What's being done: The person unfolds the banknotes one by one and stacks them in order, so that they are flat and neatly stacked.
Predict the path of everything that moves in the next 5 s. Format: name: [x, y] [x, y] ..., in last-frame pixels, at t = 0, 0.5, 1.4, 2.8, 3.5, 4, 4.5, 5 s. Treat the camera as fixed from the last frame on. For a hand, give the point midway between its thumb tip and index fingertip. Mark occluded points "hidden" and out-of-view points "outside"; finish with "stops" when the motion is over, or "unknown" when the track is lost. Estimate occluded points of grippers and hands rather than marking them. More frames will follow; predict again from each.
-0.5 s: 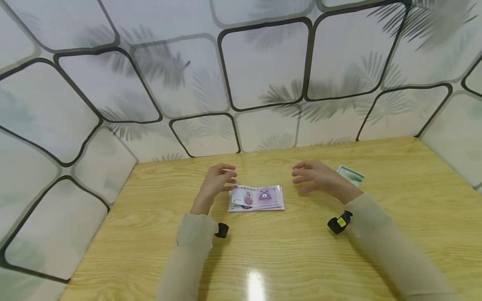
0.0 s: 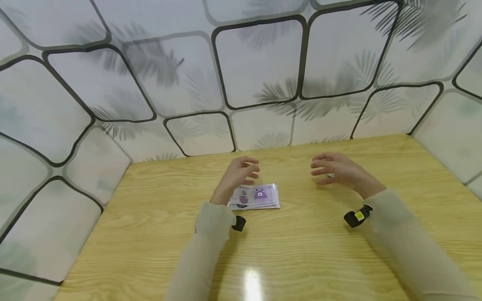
pale green banknote: [343, 175] [343, 175] [343, 175] [318, 177] [315, 181] [309, 179] [305, 178] [297, 177]
left hand: [258, 164] [279, 166] [304, 171] [308, 173] [300, 177] [294, 175] [289, 171] [277, 170]
right hand: [312, 159] [328, 157] [354, 153] [324, 162] [323, 164] [327, 166] [320, 167] [314, 167]

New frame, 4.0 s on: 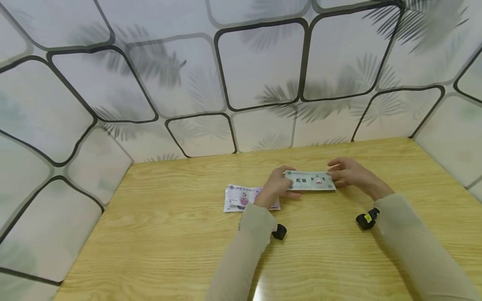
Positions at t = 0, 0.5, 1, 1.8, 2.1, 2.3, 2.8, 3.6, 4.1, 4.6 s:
pale green banknote: [310, 181] [306, 180] [298, 179] [287, 181] [284, 181] [282, 181] [275, 182] [261, 185] [254, 187] [252, 193]
left hand: [295, 177] [290, 173] [278, 172] [267, 173] [264, 173] [262, 174] [256, 175] [243, 178] [235, 179] [233, 183]
right hand: [328, 168] [321, 169] [315, 169] [303, 172] [300, 174] [297, 175] [291, 176] [280, 179] [273, 181] [268, 185]

